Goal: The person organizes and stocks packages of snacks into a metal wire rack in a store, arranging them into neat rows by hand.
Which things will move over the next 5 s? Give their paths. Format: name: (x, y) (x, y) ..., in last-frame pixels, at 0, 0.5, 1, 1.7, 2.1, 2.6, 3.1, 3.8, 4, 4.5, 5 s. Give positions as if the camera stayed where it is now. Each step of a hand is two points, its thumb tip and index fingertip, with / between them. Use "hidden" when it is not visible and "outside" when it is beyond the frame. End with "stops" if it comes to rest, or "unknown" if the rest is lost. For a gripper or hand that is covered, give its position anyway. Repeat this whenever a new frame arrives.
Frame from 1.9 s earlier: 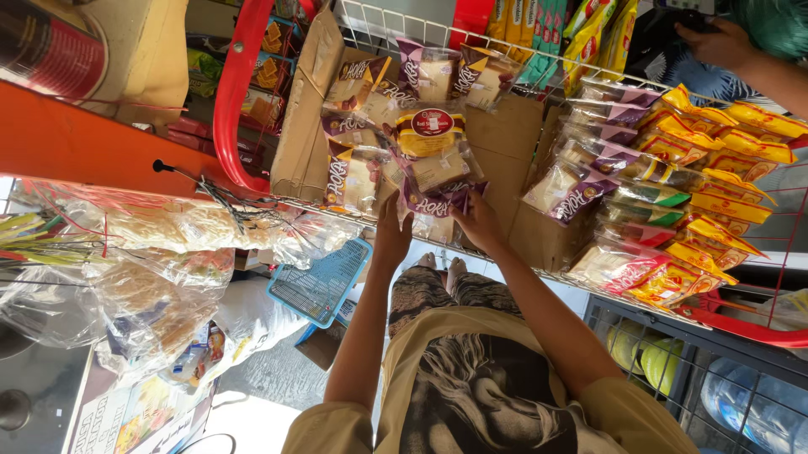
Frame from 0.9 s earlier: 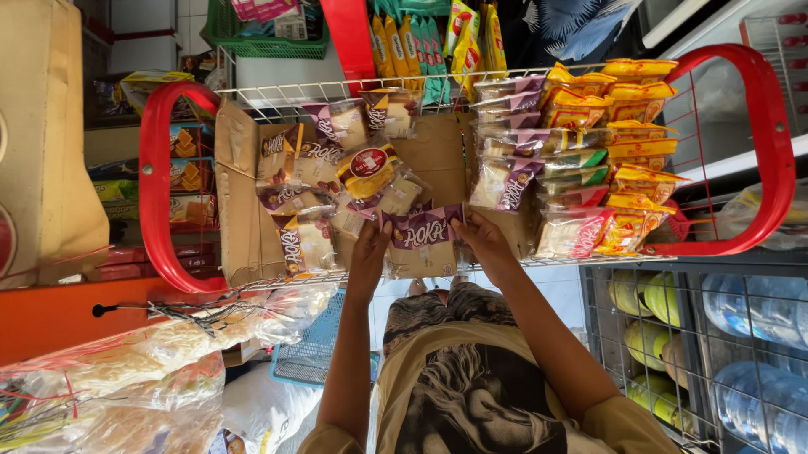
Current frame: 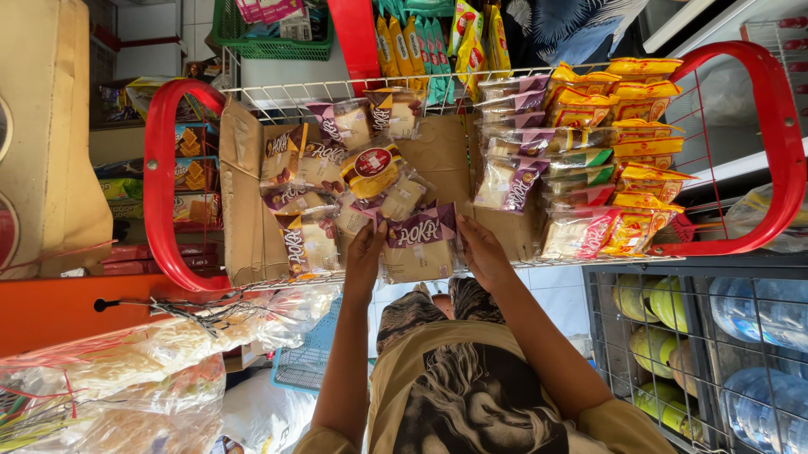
purple Aoka bread packet: (419, 245) (413, 244) (410, 245) (432, 241) (447, 236) (485, 217) (478, 206) (495, 194) (501, 193) (504, 193) (510, 196)
left hand: (382, 226)/(391, 222) (374, 231)/(385, 233) (370, 229)/(381, 235) (400, 216)/(411, 210) (413, 203)/(423, 202) (449, 209)/(456, 210) (451, 185)/(451, 189) (500, 170)/(505, 165) (514, 165)/(514, 160) (516, 163)/(516, 157) (429, 204)/(428, 187)
right hand: (463, 221)/(449, 217) (457, 222)/(443, 220) (454, 222)/(441, 219) (480, 219)/(468, 220) (504, 212)/(491, 217) (555, 206)/(542, 207) (541, 210)/(536, 210) (504, 219)/(511, 210) (499, 215)/(518, 206) (502, 211)/(518, 204) (486, 221)/(489, 205)

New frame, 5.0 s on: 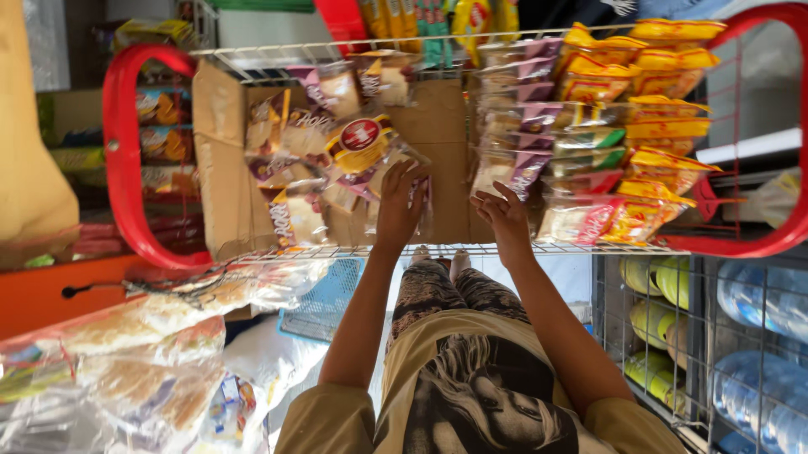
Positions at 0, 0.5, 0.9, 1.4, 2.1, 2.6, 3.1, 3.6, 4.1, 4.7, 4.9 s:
purple Aoka bread packet: (383, 173) (390, 182) (362, 206) (385, 206) (435, 200) (467, 203) (539, 186) (525, 186) stops
purple Aoka bread packet: (398, 214) (398, 214) (398, 214) (398, 214) (398, 214) (398, 214) (398, 214) (398, 214) (400, 204) (412, 222) (430, 216)
left hand: (423, 185)/(422, 167) (348, 216)/(336, 201) (352, 222)/(336, 203) (364, 223)/(358, 204) (393, 212)/(400, 210) (444, 202)/(448, 189) (537, 167)/(543, 162) (498, 171)/(500, 154) (375, 217)/(367, 200) (379, 210)/(373, 188) (399, 201)/(407, 190)
right hand: (487, 202)/(492, 184) (381, 215)/(384, 170) (363, 260)/(366, 212) (414, 210)/(421, 168) (487, 211)/(482, 205) (498, 229)/(499, 226) (524, 208)/(527, 201) (516, 216)/(517, 200) (421, 211)/(430, 177) (429, 232)/(435, 201) (463, 220)/(472, 189)

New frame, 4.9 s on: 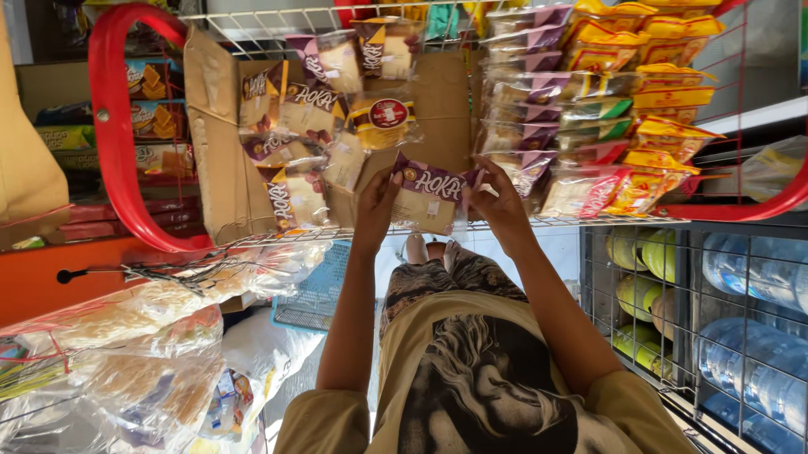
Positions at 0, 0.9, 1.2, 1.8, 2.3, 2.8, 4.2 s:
purple Aoka bread packet: (429, 195) (468, 203) (491, 194) (514, 189) (514, 198) (506, 189) (519, 185)
left hand: (399, 180)/(405, 169) (435, 177)/(435, 173) (481, 180)/(481, 175) (503, 199)/(495, 175) (511, 188)/(489, 146) (486, 155)/(479, 128) (501, 13)/(504, 0)
right hand: (465, 197)/(472, 166) (528, 203)/(528, 208) (536, 209)/(551, 169) (541, 199)/(558, 170) (537, 198)/(551, 164) (530, 160)/(543, 122) (553, 24)/outside

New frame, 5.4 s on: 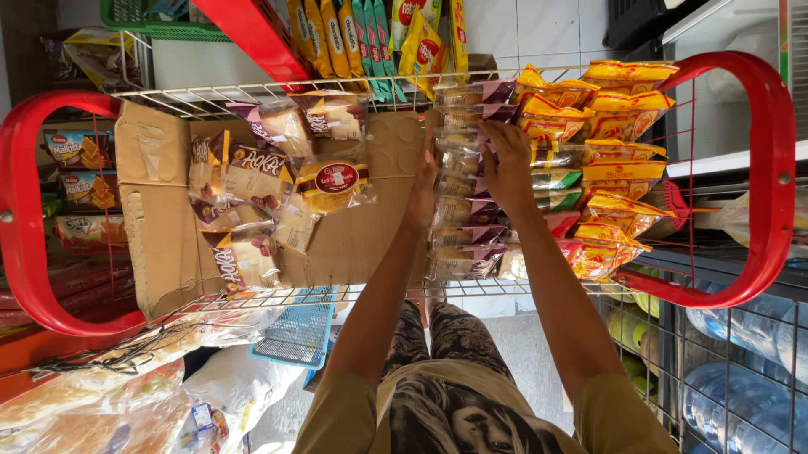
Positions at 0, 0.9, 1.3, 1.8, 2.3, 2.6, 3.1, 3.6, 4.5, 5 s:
purple Aoka bread packet: (467, 236) (467, 236) (467, 236) (467, 236) (457, 240) (450, 240) stops
yellow bun packet with red round label: (332, 184) (332, 184) (332, 184) (332, 184) (332, 184) (332, 184) (332, 184) (332, 184) (341, 238) (434, 241)
left hand: (428, 155)/(433, 124) (415, 163)/(435, 145) (424, 182)/(437, 168) (428, 205)/(436, 197) (432, 259)/(434, 236) (451, 273)/(434, 241) (441, 271)/(435, 250) (338, 285)/(331, 263) (319, 282)/(292, 259) (425, 276)/(425, 246)
right hand: (484, 146)/(480, 124) (485, 160)/(490, 143) (486, 173)/(487, 171) (483, 198)/(479, 195) (482, 233)/(477, 228) (485, 240)/(491, 226) (479, 260)/(485, 251) (423, 252)/(428, 231) (321, 288)/(317, 247) (436, 292)/(454, 248)

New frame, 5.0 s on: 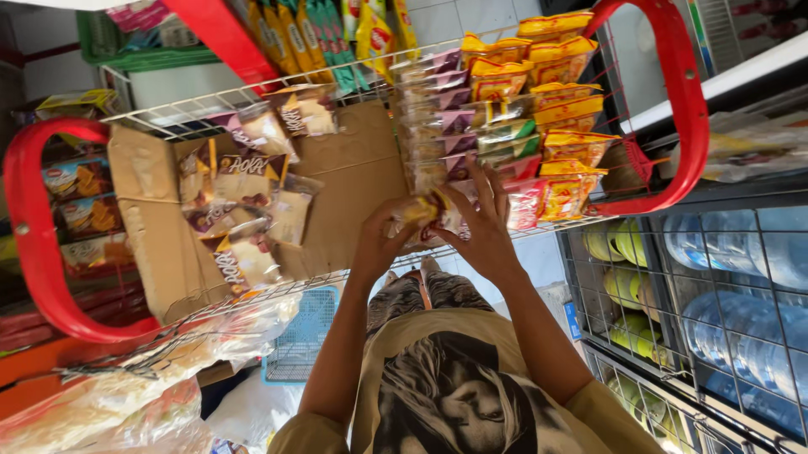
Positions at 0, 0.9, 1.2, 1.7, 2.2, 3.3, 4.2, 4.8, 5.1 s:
yellow bun packet with red round label: (423, 211) (573, 130) (523, 111) (501, 134) (506, 125) (505, 136) stops
left hand: (420, 222)/(414, 195) (508, 167)/(511, 143) (503, 185)/(524, 153) (504, 184)/(524, 155) (511, 134)/(516, 110) (489, 140)/(497, 117) (500, 159)/(494, 149) (502, 185)/(495, 172) (504, 191)/(492, 182)
right hand: (433, 234)/(441, 185) (599, 139)/(635, 126) (563, 120)/(594, 92) (533, 135)/(521, 110) (535, 112)/(530, 89) (542, 129)/(544, 117) (536, 175)/(536, 164) (532, 189)/(533, 180) (540, 180)/(543, 174)

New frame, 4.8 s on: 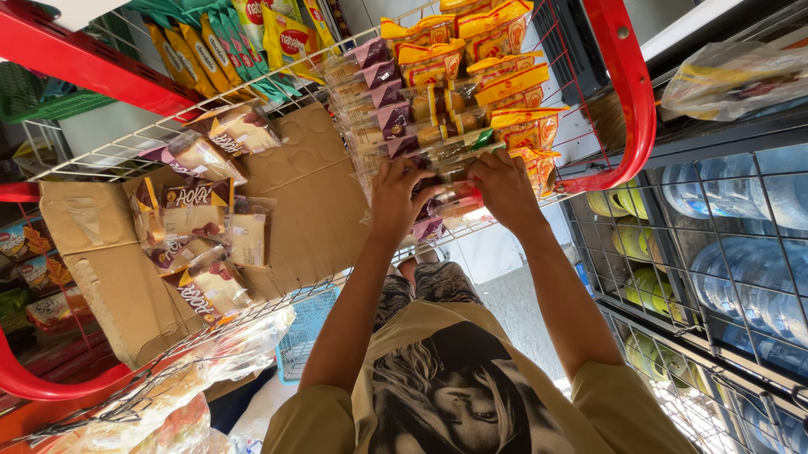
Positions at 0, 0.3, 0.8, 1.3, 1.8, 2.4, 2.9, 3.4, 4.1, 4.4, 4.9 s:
purple Aoka bread packet: (383, 209) (383, 209) (383, 209) (383, 209) (383, 209) (383, 209) (383, 209) (383, 209) (374, 209) (365, 207) (367, 207)
purple Aoka bread packet: (424, 227) (424, 227) (424, 227) (424, 227) (424, 227) (424, 227) (424, 227) (424, 227) (393, 235) (395, 228) (387, 225)
left hand: (436, 185)/(428, 172) (442, 189)/(430, 181) (440, 187)/(429, 177) (453, 193)/(448, 160) (379, 215)/(361, 183) (351, 193)/(333, 174) (344, 182)/(329, 155) (352, 206)/(344, 188) (389, 256)/(349, 212) (377, 234)/(346, 203) (390, 236)/(351, 204)
right hand: (470, 183)/(468, 174) (475, 173)/(477, 167) (481, 205)/(481, 187) (458, 185)/(458, 150) (430, 172)/(431, 147) (379, 167)/(368, 149) (372, 151)/(366, 138) (380, 182)/(377, 170) (392, 198)/(388, 189) (382, 199)/(387, 187) (378, 225)/(372, 201)

